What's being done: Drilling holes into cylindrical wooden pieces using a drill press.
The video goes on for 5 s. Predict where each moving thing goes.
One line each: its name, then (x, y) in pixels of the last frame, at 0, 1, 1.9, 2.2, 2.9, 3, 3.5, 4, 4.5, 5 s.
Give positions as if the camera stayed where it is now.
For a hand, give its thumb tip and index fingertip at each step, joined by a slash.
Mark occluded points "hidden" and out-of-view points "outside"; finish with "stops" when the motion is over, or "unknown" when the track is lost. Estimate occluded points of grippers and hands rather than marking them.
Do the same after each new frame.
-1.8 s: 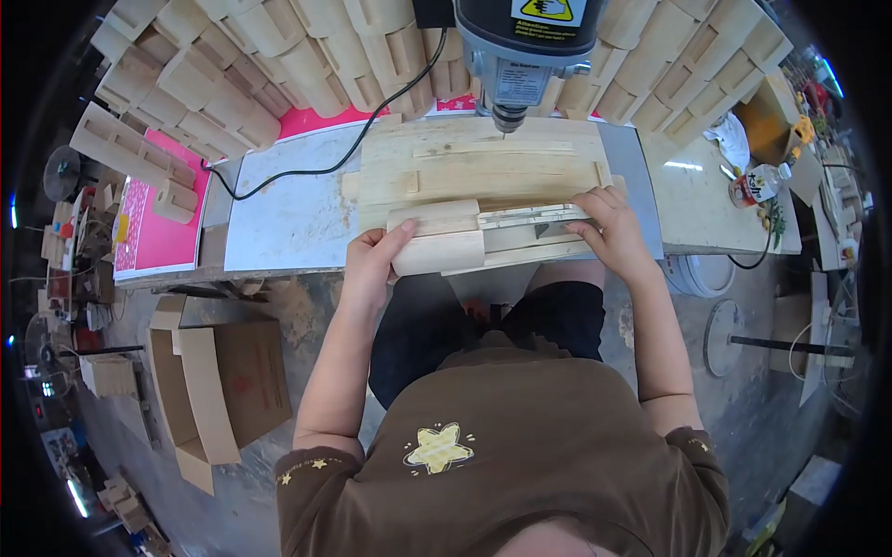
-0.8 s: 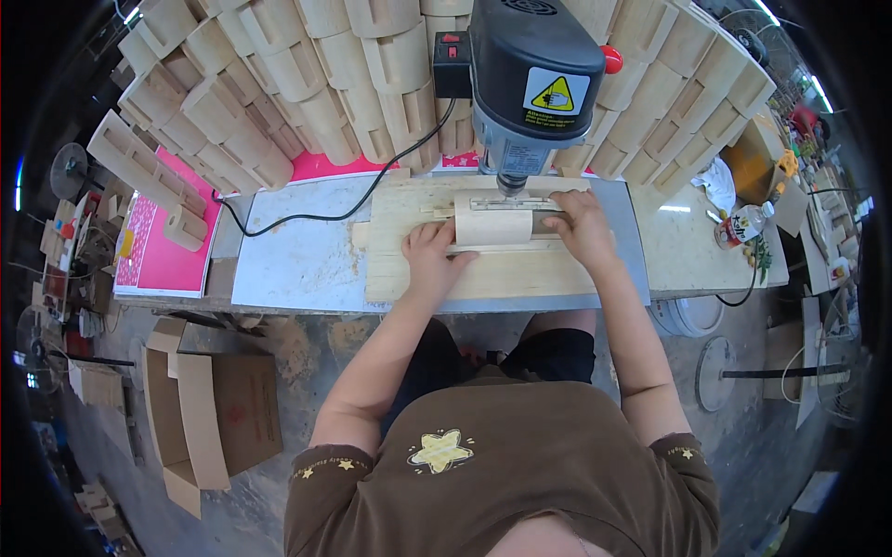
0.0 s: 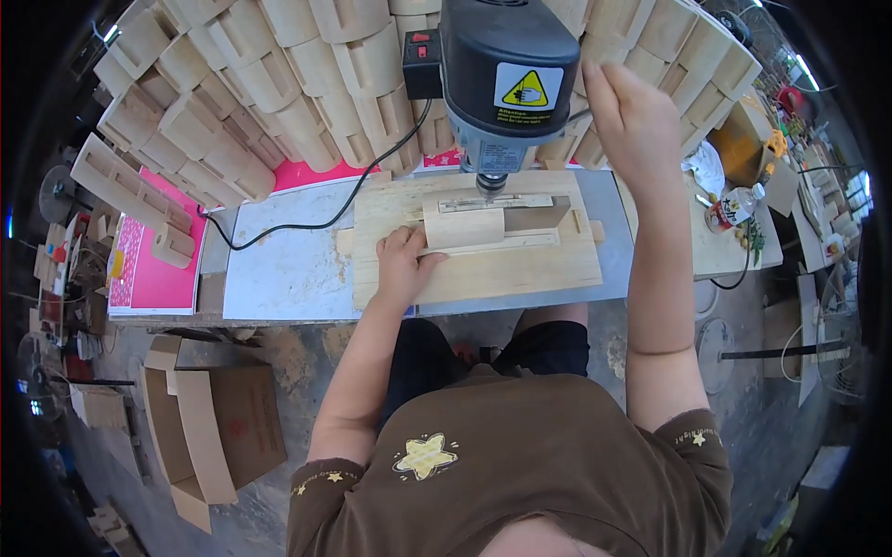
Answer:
slotted wooden cylinder: (463, 220) (466, 218) (490, 221) (490, 219) (492, 215) (488, 218) (381, 283) (437, 276) (488, 265) (473, 220)
wooden drilling jig: (519, 223) (521, 218) (538, 221) (541, 220) (542, 219) (535, 223) (502, 278) (512, 273) (537, 263) (522, 221)
drill press lever with red knob: (608, 89) (613, 118) (568, 216) (581, 210) (589, 46) stops
left hand: (440, 258)/(429, 229) (447, 257)/(435, 227) (465, 256)/(455, 228) (466, 255)/(455, 229) (477, 245)/(459, 224) (471, 248)/(455, 229) (362, 278)/(353, 282) (413, 271)/(408, 281) (472, 304)/(447, 268) (456, 258)/(436, 225)
right hand: (584, 71)/(597, 92) (586, 93)/(588, 93) (551, 213)/(549, 201) (566, 201)/(564, 193) (548, 187)/(543, 167) (542, 217)/(537, 194) (553, 264)/(550, 243) (541, 267)/(539, 245) (541, 261)/(540, 238) (523, 215)/(522, 193)

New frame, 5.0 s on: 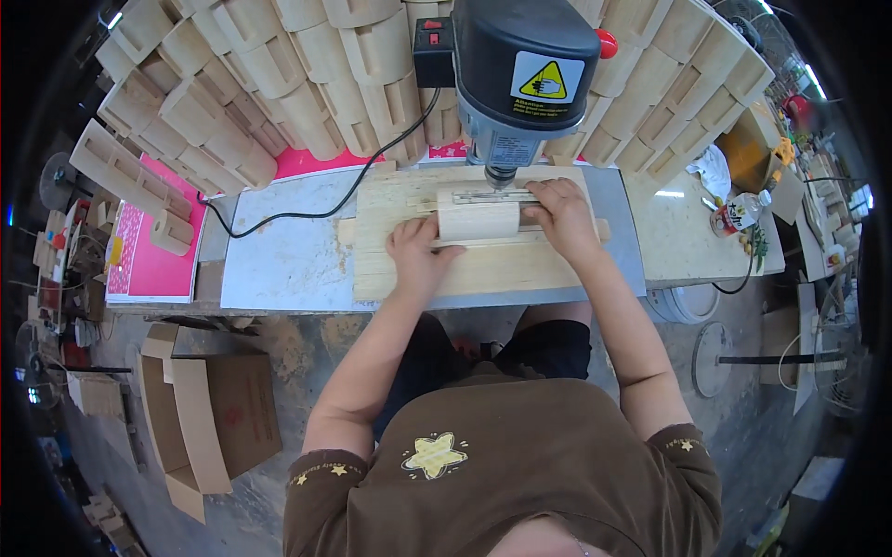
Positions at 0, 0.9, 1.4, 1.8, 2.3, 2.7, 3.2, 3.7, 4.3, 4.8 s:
slotted wooden cylinder: (478, 213) (470, 213) (471, 213) (478, 214) (495, 212) (499, 212) (495, 211) (501, 207) (277, 247) (276, 245)
wooden drilling jig: (528, 216) (527, 216) (528, 217) (535, 215) (548, 213) (546, 214) (550, 214) (551, 208) (498, 264) (509, 254)
drill press lever with red knob: (605, 45) (627, 152) (574, 208) (633, 114) (628, 142) (574, 209) (625, 75) (601, 42) stops
left hand: (460, 251)/(440, 217) (445, 251)/(434, 219) (446, 252)/(437, 220) (454, 250)/(443, 220) (469, 247)/(459, 218) (471, 248)/(459, 218) (469, 248)/(460, 220) (476, 237)/(464, 212) (275, 270)/(261, 243) (294, 271)/(263, 254)
right hand: (530, 210)/(530, 188) (607, 131)/(608, 129) (559, 203)/(557, 185) (604, 91)/(604, 94) (604, 119)/(603, 136) (561, 206)/(557, 196) (601, 56)/(599, 78) (567, 197)/(565, 171) (560, 264)/(558, 244) (568, 263)/(565, 246)

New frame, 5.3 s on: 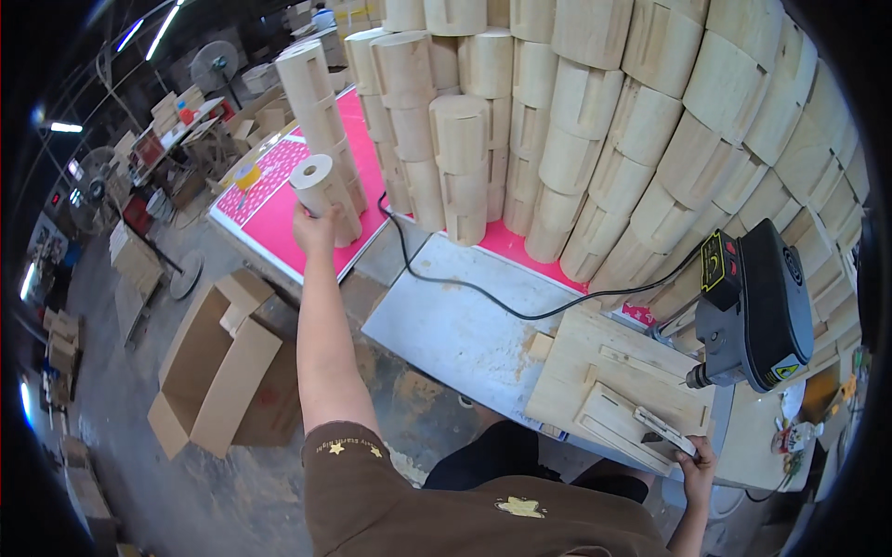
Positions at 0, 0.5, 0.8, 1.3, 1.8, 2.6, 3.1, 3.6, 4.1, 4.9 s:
slotted wooden cylinder: hidden (736, 29) (736, 29) outside hidden (578, 409) (607, 419) (637, 402) (628, 372) (625, 370)
wooden drilling jig: (641, 429) (635, 430) (630, 426) (629, 424) (631, 427) (636, 434) (646, 436) (668, 420) (674, 398) (668, 395)
drill press lever with red knob: (804, 322) (804, 322) (804, 322) (804, 322) (804, 322) (804, 322) (804, 322) (804, 322) (804, 322) (731, 414)
left hand: (340, 208)/(313, 200) (332, 202)/(300, 192) (353, 133)/(294, 128) (753, 27)/outside unknown
right hand: (677, 457)/(684, 443) (668, 460)/(676, 447) (665, 456)/(674, 442) (659, 449)/(670, 433) (656, 448)/(668, 431) (676, 436)/(680, 421) (667, 440)/(672, 423) (680, 426)/(691, 410) (699, 394)/(714, 371) (717, 409)/(727, 394)

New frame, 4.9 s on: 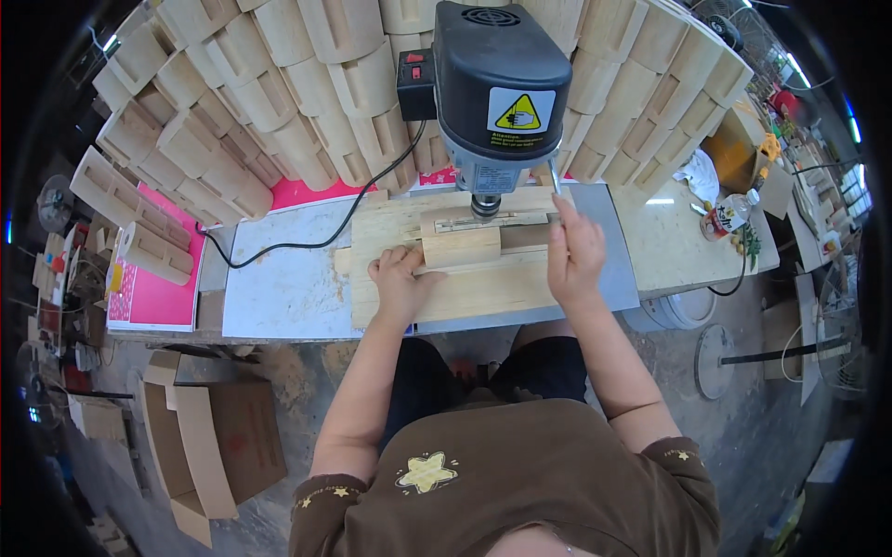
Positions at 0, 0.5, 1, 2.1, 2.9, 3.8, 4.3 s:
slotted wooden cylinder: (460, 237) (486, 233) (484, 235) (483, 242) (431, 311) (466, 238) (462, 239)
wooden drilling jig: (519, 237) (539, 232) (539, 233) (536, 241) (512, 308) (517, 239) (518, 238)
drill press lever with red knob: (567, 220) (589, 72) (585, 211) (579, 66) (579, 66) (579, 66) (587, 68)
left hand: (440, 278)/(428, 253) (458, 273)/(445, 250) (461, 275)/(449, 249) (463, 278)/(450, 251) (404, 298)/(402, 315) (449, 278)/(429, 246) (443, 279)/(430, 248)
right hand: (552, 222)/(553, 201) (568, 70)/(572, 81) (564, 199)/(567, 207) (548, 243)/(547, 222) (562, 299)/(561, 277) (530, 236)/(531, 209) (568, 63)/(567, 58)

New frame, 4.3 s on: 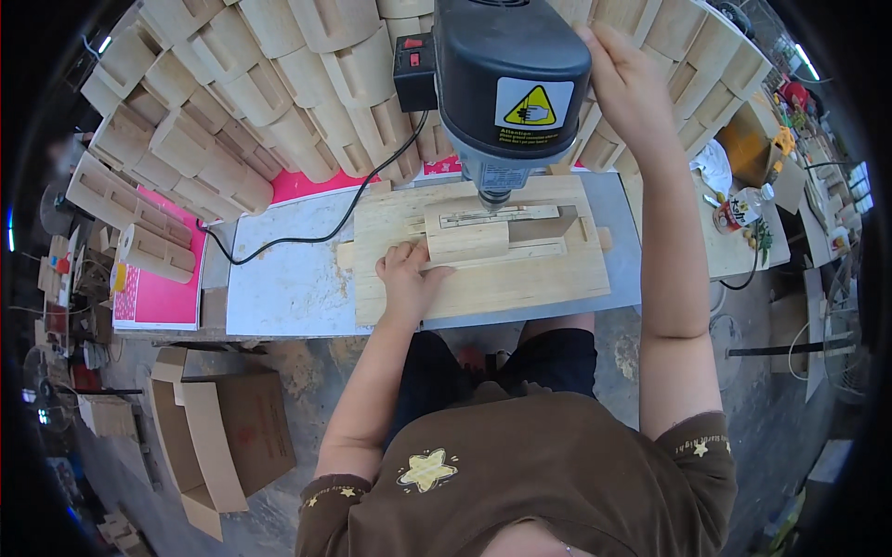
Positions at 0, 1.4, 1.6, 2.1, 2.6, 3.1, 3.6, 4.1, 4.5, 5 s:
slotted wooden cylinder: (467, 231) (493, 229) (495, 229) (492, 230) (486, 236) (414, 303) (432, 284) (488, 267) (477, 230) (466, 232)
wooden drilling jig: (525, 230) (547, 228) (544, 228) (548, 227) (539, 237) (500, 279) (510, 279) (541, 266) (530, 229) (526, 231)
drill press lever with red knob: (599, 53) (602, 205) (576, 231) (599, 54) (590, 49) (590, 49) (590, 49) (590, 49) (590, 49) (596, 52)
left hand: (448, 273)/(434, 241) (472, 270)/(454, 240) (474, 269)/(456, 239) (471, 267)/(459, 241) (461, 271)/(451, 247) (382, 292)/(385, 305) (409, 270)/(404, 289) (483, 321)/(448, 276) (459, 272)/(435, 235) (446, 274)/(432, 243)
right hand: (580, 47)/(577, 41) (587, 194)/(587, 200) (558, 222)/(555, 217) (577, 46)/(582, 52) (551, 231)/(547, 212) (545, 260)/(541, 240) (548, 264)/(543, 242) (550, 265)/(573, 225) (537, 233)/(562, 193) (590, 29)/(594, 17)

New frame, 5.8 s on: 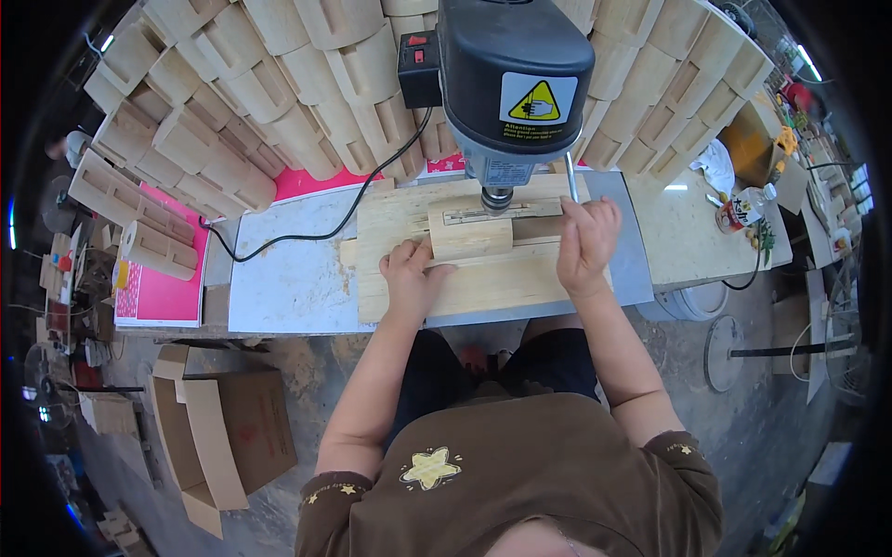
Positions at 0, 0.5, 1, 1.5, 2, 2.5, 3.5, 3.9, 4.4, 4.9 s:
slotted wooden cylinder: (470, 228) (500, 226) (497, 220) (513, 222) (505, 220) (263, 310) (99, 234) (91, 232) stops
wooden drilling jig: (528, 227) (556, 227) (547, 220) (563, 226) (551, 222) (512, 313) (523, 289) (515, 294) (506, 295) (501, 292)
drill press lever with red knob: (581, 220) (611, 59) (583, 216) (628, 99) (594, 47) stops
left hand: (449, 271)/(436, 238) (477, 266)/(462, 235) (474, 259)/(458, 229) (488, 265)/(472, 233) (482, 256)/(465, 230) (278, 324)/(257, 303) (115, 222)/(105, 220) (105, 194)/(80, 201) unknown
right hand: (575, 217)/(572, 194) (592, 45)/(589, 57) (566, 219)/(563, 202) (612, 95)/(609, 100) (564, 230)/(565, 196) (580, 306)/(577, 286) (587, 304)/(589, 283) (576, 306)/(580, 286) (563, 306)/(569, 283) (555, 303)/(560, 276)

